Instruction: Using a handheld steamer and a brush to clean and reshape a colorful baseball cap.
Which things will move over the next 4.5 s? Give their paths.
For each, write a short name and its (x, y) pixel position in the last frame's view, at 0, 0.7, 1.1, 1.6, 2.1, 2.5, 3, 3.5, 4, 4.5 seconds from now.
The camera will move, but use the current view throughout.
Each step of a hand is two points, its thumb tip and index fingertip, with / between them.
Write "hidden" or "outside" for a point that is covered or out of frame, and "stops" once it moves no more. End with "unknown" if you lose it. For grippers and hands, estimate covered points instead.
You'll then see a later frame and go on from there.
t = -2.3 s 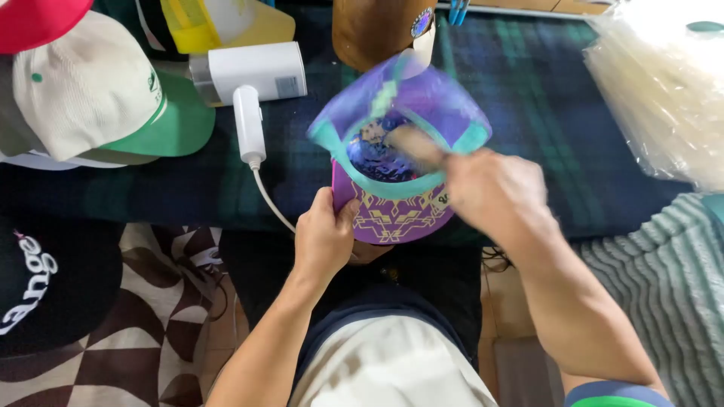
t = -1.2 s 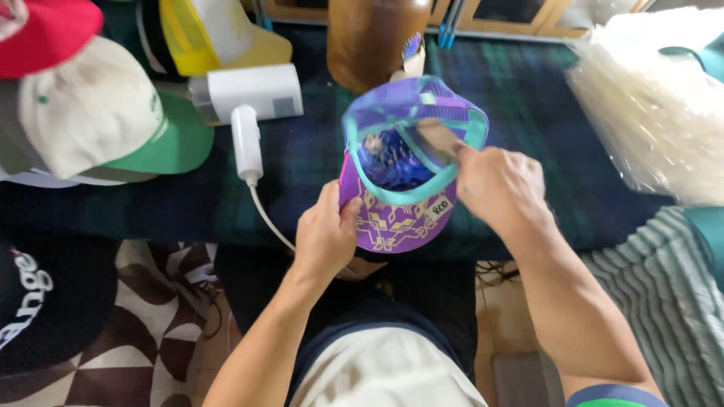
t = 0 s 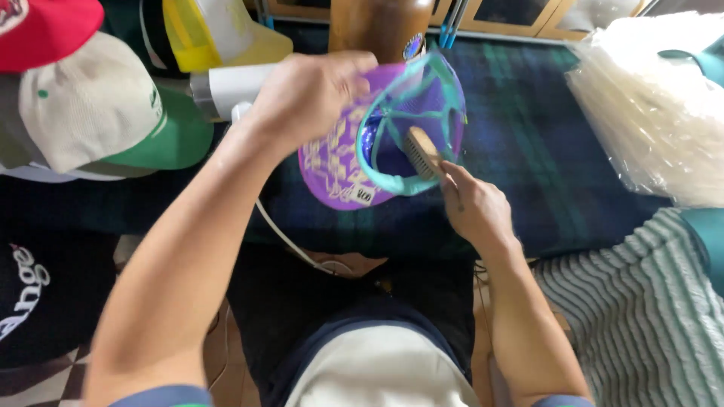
colorful purple mesh baseball cap: (385, 133) (386, 131) (379, 119) (386, 129) (380, 123) (383, 116) (407, 120) (403, 123) (406, 133) (409, 137)
wooden bristle brush: (430, 161) (393, 162) (414, 161) (412, 147) (401, 184) (444, 148) (436, 130) (406, 151) (512, 110) (357, 161)
left hand: (357, 82)/(368, 56) (354, 136)/(351, 157) (334, 122)/(332, 143) (342, 132)/(341, 125) (335, 126)/(323, 122) (339, 112)/(326, 107) (441, 66)/(449, 14) (423, 75)/(428, 45) (344, 119)/(334, 107) (358, 173)/(333, 135)
right hand: (447, 183)/(445, 165) (410, 177)/(406, 164) (436, 182)/(435, 175) (429, 184)/(420, 166) (443, 196)/(433, 188) (458, 171)/(456, 162) (454, 157)/(447, 134) (427, 171)/(425, 178) (513, 154)/(515, 137) (378, 182)/(374, 151)

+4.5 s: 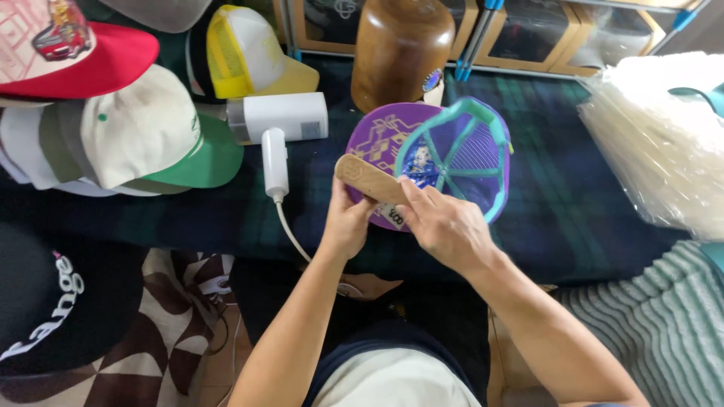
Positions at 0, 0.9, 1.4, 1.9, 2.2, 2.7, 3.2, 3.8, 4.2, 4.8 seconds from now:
colorful purple mesh baseball cap: (430, 164) (425, 164) (428, 161) (419, 159) (431, 161) (423, 169) (431, 164) (422, 164) (424, 161) (404, 154)
wooden bristle brush: (382, 185) (384, 132) (366, 180) (444, 109) (387, 149) (463, 97) (397, 133) (444, 135) (423, 167) (416, 229)
left hand: (380, 197)/(357, 161) (387, 193)/(362, 172) (384, 194)/(364, 170) (384, 187)/(361, 173) (390, 187)/(367, 174) (390, 194)/(369, 182) (393, 196)/(371, 185) (353, 174)/(357, 165) (347, 168)/(355, 165) (363, 179)/(360, 173)
right hand: (402, 206)/(399, 176) (423, 169)/(417, 144) (399, 195)/(400, 180) (450, 135)/(471, 122) (432, 158)/(427, 153) (463, 125)/(482, 103) (426, 174)/(417, 157) (440, 168)/(444, 151) (438, 195)/(439, 178) (430, 258)/(429, 246)

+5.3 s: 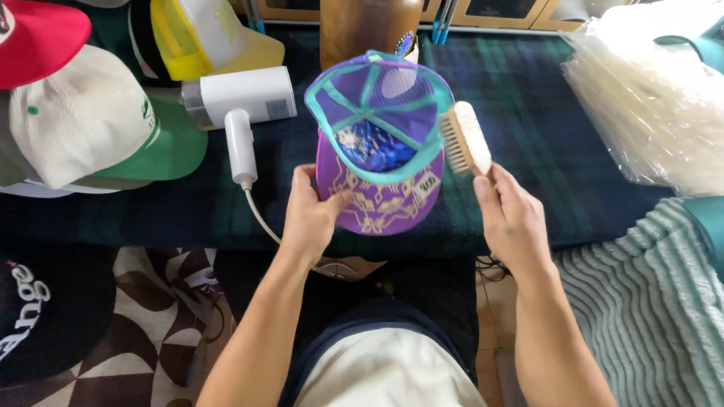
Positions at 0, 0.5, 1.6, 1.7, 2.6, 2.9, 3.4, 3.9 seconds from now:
colorful purple mesh baseball cap: (380, 142) (373, 164) (399, 175) (402, 154) (347, 92) (364, 52) (372, 130) (367, 131)
wooden bristle brush: (473, 151) (380, 187) (423, 161) (431, 143) (498, 144) (481, 127) stops
white cardboard cap insert: (402, 74) (402, 74) (402, 74) (402, 74) (402, 74) (402, 74) (385, 90) (370, 106)
left hand: (353, 190)/(329, 171) (352, 226)/(321, 202) (345, 204)/(347, 159) (353, 185)/(361, 134) (376, 149)/(400, 122) (364, 131)/(368, 99) (355, 186)/(297, 143) (349, 190)/(291, 130)
right hand: (478, 180)/(483, 162) (438, 210)/(431, 198) (447, 191)/(439, 180) (463, 174)/(460, 161) (499, 159)/(508, 157) (429, 117)/(441, 101) (421, 71)/(427, 57) (444, 110)/(429, 92)

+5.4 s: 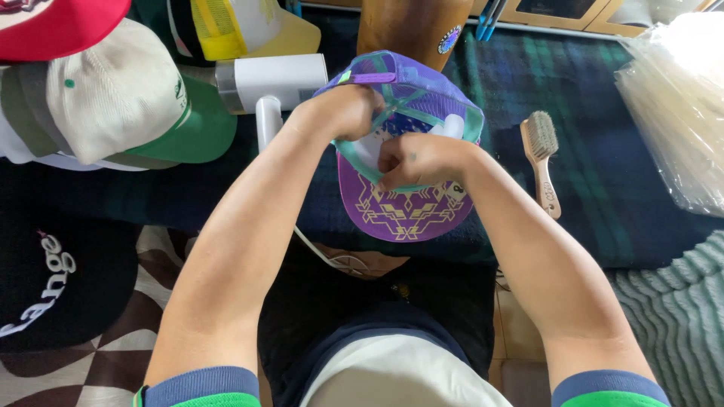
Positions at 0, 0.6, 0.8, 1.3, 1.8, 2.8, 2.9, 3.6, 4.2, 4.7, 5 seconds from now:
colorful purple mesh baseball cap: (402, 145) (406, 140) (403, 140) (411, 146) (414, 143) (417, 141) (411, 142) (405, 146) (416, 142) (478, 76) (468, 62)
white cardboard cap insert: (390, 149) (437, 135) (443, 128) (420, 158) (425, 155) (426, 158) (414, 166) (398, 169) (401, 164) (460, 89) (491, 53)
left hand: (367, 126)/(378, 114) (363, 120)/(390, 113) (377, 136)/(380, 130) (406, 162)/(404, 157) (411, 160)/(406, 154) (403, 151)/(378, 161) (403, 149)/(379, 156) (385, 147)/(377, 153) (353, 155)/(354, 144) (381, 136)/(366, 89) (413, 11)/outside
right hand: (376, 188)/(390, 179) (374, 183)/(380, 169) (374, 188)/(400, 175) (435, 182)/(443, 176) (453, 162)/(459, 169) (454, 152)/(464, 151) (437, 154)/(448, 160) (423, 162)/(429, 159) (402, 89)/(415, 127) (533, 92)/(493, 43) (527, 20)/outside

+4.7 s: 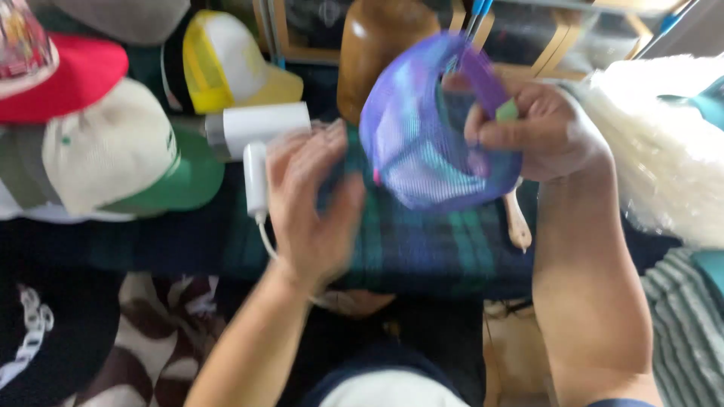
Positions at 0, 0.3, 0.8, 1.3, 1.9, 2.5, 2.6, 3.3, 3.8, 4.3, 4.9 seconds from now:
colorful purple mesh baseball cap: (439, 124) (431, 112) (394, 47) (386, 54) (401, 63) (397, 63) (400, 68) (405, 157) (394, 170) (391, 174) (399, 168)
white cardboard cap insert: (409, 153) (430, 162) hidden hidden hidden hidden hidden hidden hidden hidden hidden
left hand: (356, 181)/(341, 142) (380, 73)/(402, 25) outside (337, 2)/outside (352, 19)/outside (345, 12)/(357, 25) (352, 7)/(360, 37) (334, 85)/(361, 116) (337, 198)/(320, 169) (347, 81)/(364, 71) (346, 83)/(346, 76)
right hand: (486, 138)/(450, 97) (476, 78)/(448, 29) outside outside outside/(430, 4) (421, 4)/(400, 25) (425, 4)/(407, 31) (464, 120)/(449, 125) (436, 210)/(448, 182) (459, 95)/(434, 79) (452, 86)/(404, 99)

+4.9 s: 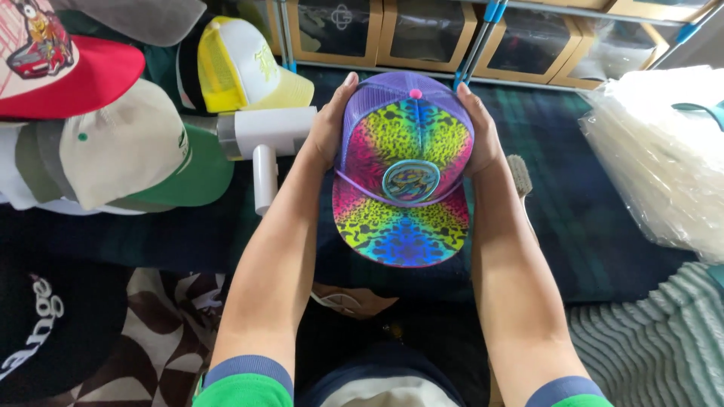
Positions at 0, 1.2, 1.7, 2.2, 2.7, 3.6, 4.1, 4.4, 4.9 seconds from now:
wooden bristle brush: (521, 190) (521, 190) (521, 190) (517, 193) (481, 130) (456, 142) (424, 100) (435, 106) (453, 117)
left hand: (354, 82)/(354, 76) (359, 77)/(371, 78) (342, 97)/(360, 109) (350, 187)/(332, 159) (373, 103)/(362, 73) (374, 107)/(369, 79) (370, 110)/(359, 80) stops
right hand: (461, 86)/(412, 99) (463, 89)/(424, 94) (465, 84)/(435, 123) (515, 210)/(538, 201) (499, 168)/(501, 162) (474, 190)/(474, 173) (460, 136)/(455, 114) (473, 158)/(466, 153) (485, 161)/(480, 132)

